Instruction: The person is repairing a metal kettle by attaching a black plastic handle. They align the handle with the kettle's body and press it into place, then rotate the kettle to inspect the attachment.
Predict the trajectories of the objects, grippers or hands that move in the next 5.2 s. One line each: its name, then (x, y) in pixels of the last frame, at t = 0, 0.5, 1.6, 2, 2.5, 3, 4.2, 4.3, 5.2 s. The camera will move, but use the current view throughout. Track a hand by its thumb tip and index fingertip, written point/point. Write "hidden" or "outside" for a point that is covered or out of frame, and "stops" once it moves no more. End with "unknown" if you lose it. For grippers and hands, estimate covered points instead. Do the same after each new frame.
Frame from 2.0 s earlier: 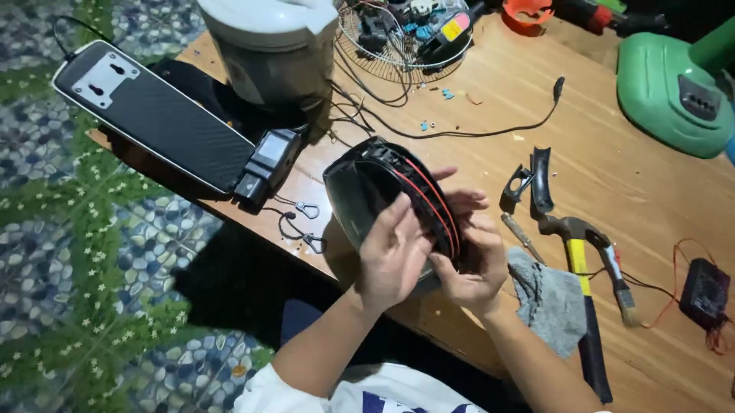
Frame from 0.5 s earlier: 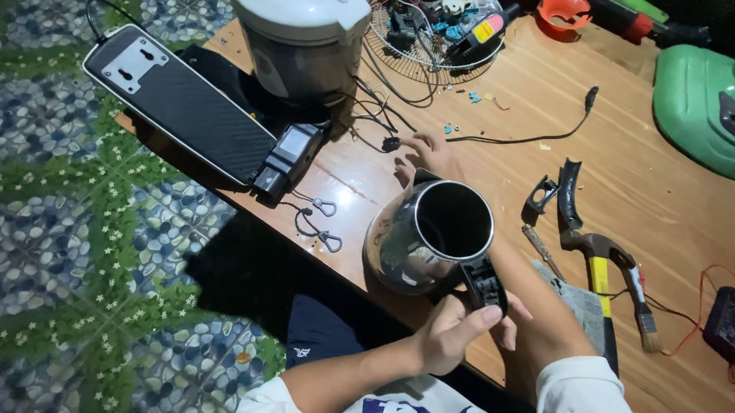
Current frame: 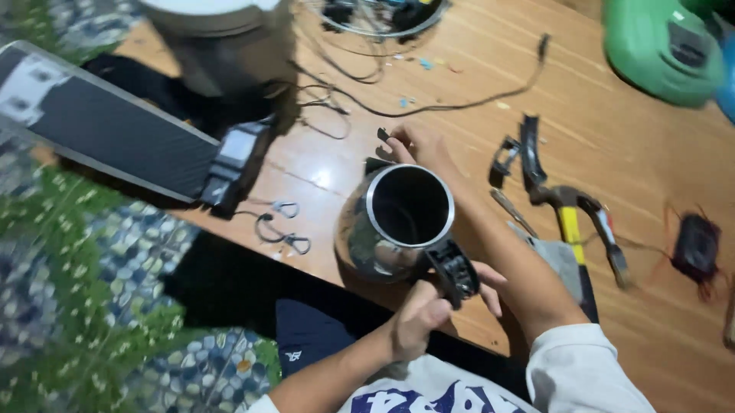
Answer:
steel kettle with black handle: (396, 224) (404, 215) (414, 205) (418, 212) (418, 215) (414, 210) (407, 205) (410, 206) (417, 210)
small black oval switch button: (384, 135) (476, 201) hidden hidden (500, 229) (500, 229) (503, 212) (521, 212) (514, 266)
left hand: (450, 301)/(500, 282) (433, 301)/(460, 261) (422, 224)/(514, 206) (432, 224)/(510, 221) (440, 228)/(514, 226) (425, 256)/(484, 253) (452, 294)/(465, 298) (458, 293)/(475, 290) (477, 294)/(457, 308)
right hand: (392, 139)/(394, 144) (474, 217)/(479, 205) (480, 273)/(513, 239) (473, 278)/(489, 240) (468, 276)/(483, 244) (469, 275)/(489, 244) (497, 221)/(496, 215) (518, 225)/(516, 213) (502, 282)/(520, 265)

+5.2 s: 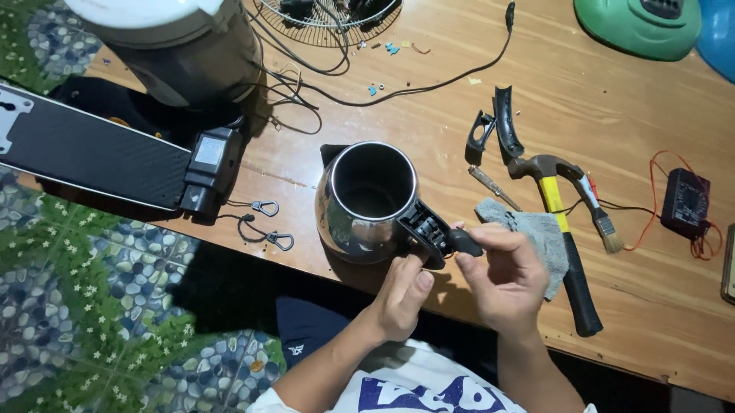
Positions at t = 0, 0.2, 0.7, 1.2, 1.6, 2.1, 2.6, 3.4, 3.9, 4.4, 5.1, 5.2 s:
small black oval switch button: (464, 242) (459, 243) (457, 236) (445, 240) (436, 239) (434, 233) (430, 232) (431, 230) (433, 232) stops
left hand: (432, 274)/(422, 291) (430, 268)/(421, 289) (430, 270)/(422, 291) (423, 271)/(452, 267) (421, 272)/(443, 268) (428, 273)/(442, 285) (415, 262)/(418, 294) (419, 254)/(418, 291) (417, 259)/(422, 292) (409, 254)/(415, 293) (380, 280)/(375, 256) (379, 283)/(371, 259)
right hand: (459, 259)/(473, 240) (450, 258)/(471, 243) (447, 245)/(463, 227) (436, 246)/(452, 231) (428, 245)/(442, 229) (431, 238)/(445, 222) (431, 237)/(441, 223) (425, 228)/(440, 222) (427, 234)/(446, 226) (434, 240)/(448, 223) (499, 195)/(506, 180) (490, 183)/(498, 160)

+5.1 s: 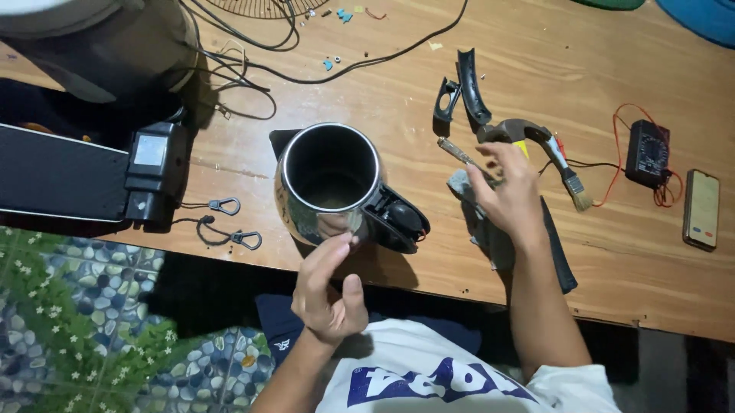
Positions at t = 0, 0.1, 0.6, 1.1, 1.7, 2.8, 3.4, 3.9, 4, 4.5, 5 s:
black handle cover with oval hole: (446, 106) (446, 106) (457, 96) (482, 203) (464, 221) (412, 225) (408, 221) (402, 218) (403, 219) (404, 224) (396, 229)
long curved black handle strip: (471, 88) (471, 88) (458, 70) (465, 96) stops
left hand: (352, 276)/(344, 250) (351, 279)/(339, 255) (323, 232)/(323, 182) (321, 232)/(327, 187) (316, 231)/(326, 186) (321, 232)/(329, 187) (383, 230)/(387, 199) (378, 217)/(388, 186) (377, 216)/(395, 188) (383, 212)/(395, 189) (377, 219)/(393, 187)
right hand: (470, 166)/(475, 151) (459, 155)/(466, 130) (454, 113)/(465, 103) (509, 233)/(516, 196) (489, 262)/(505, 224) (417, 250)/(443, 211) (410, 249)/(433, 209) (406, 244)/(428, 204) (406, 246)/(428, 206) (403, 258)/(422, 213) (393, 246)/(403, 213)

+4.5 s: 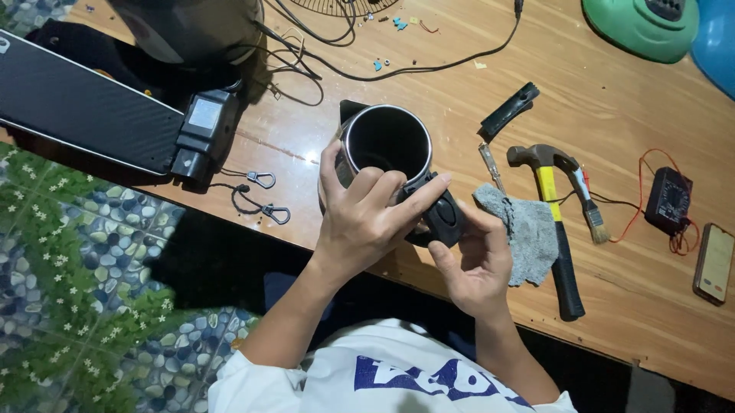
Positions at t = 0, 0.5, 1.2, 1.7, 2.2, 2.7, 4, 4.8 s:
black handle cover with oval hole: (442, 212) (436, 213) (431, 214) (432, 206) (491, 194) (465, 189) (464, 208) (464, 208)
left hand: (427, 195)/(443, 175) (423, 199)/(441, 174) (427, 206)/(441, 175) (423, 201)/(405, 155) (424, 210)/(402, 162) (427, 208)/(402, 162) (423, 201)/(394, 165) (426, 202)/(396, 166)
right hand: (432, 247)/(457, 207) (428, 231)/(443, 201) (441, 196)/(448, 201) (422, 214)/(449, 192) (480, 201)/(513, 179) (451, 187)/(471, 170) (444, 226)/(430, 191) (441, 223)/(425, 187)

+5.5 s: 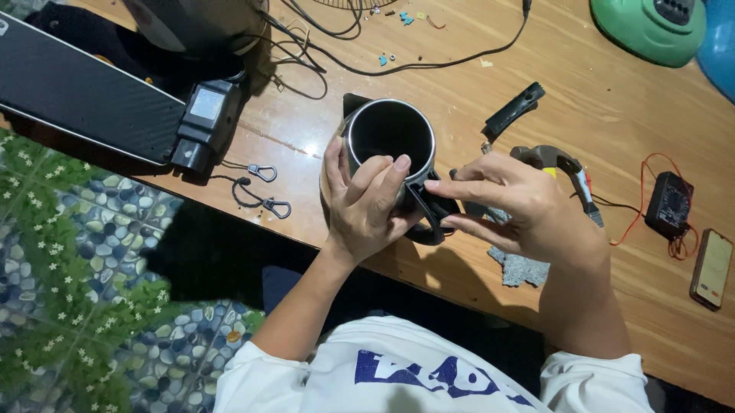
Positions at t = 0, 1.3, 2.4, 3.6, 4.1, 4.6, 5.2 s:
black handle cover with oval hole: (472, 208) (474, 196) (463, 206) (451, 204) (450, 203) (448, 200) (444, 201)
left hand: (427, 195)/(403, 162) (431, 207)/(409, 160) (426, 205)/(408, 163) (428, 202)/(426, 177) (430, 200)/(434, 176) (428, 199)/(427, 170) (426, 201)/(419, 170)
right hand: (447, 221)/(433, 185) (462, 222)/(483, 185) (462, 237)/(495, 210) (446, 232)/(477, 214) (451, 232)/(474, 218) (448, 231)/(477, 212) (449, 232)/(479, 212)

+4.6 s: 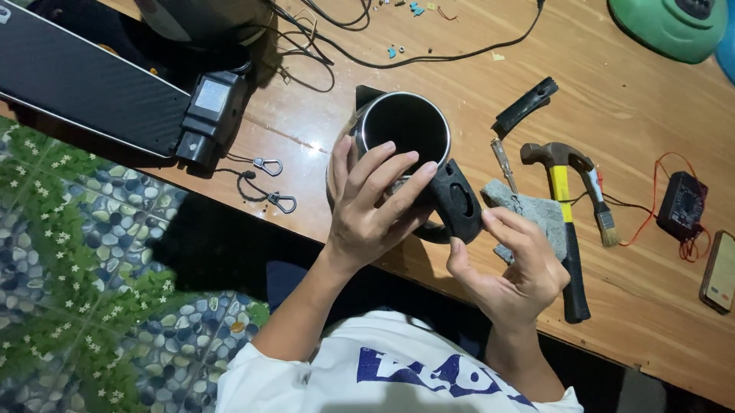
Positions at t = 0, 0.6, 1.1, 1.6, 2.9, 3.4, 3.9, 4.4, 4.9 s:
small black oval switch button: (457, 195) (457, 195) (457, 195) (457, 195) (456, 200) (500, 195) (496, 209) (462, 207) (462, 204)
black handle cover with oval hole: (456, 201) (452, 202) (452, 203) (487, 194) (481, 171) stops
left hand: (435, 198)/(435, 168) (433, 200)/(426, 169) (431, 201)/(424, 168) (433, 201)/(428, 174) (428, 204)/(420, 163) stops
right hand: (455, 232)/(485, 213) (455, 232)/(487, 212) (457, 232)/(493, 210) (491, 233)/(528, 204) (455, 217)/(445, 181) (489, 215)/(504, 172) (486, 228)/(509, 188) (458, 222)/(460, 194) (461, 223)/(462, 191)

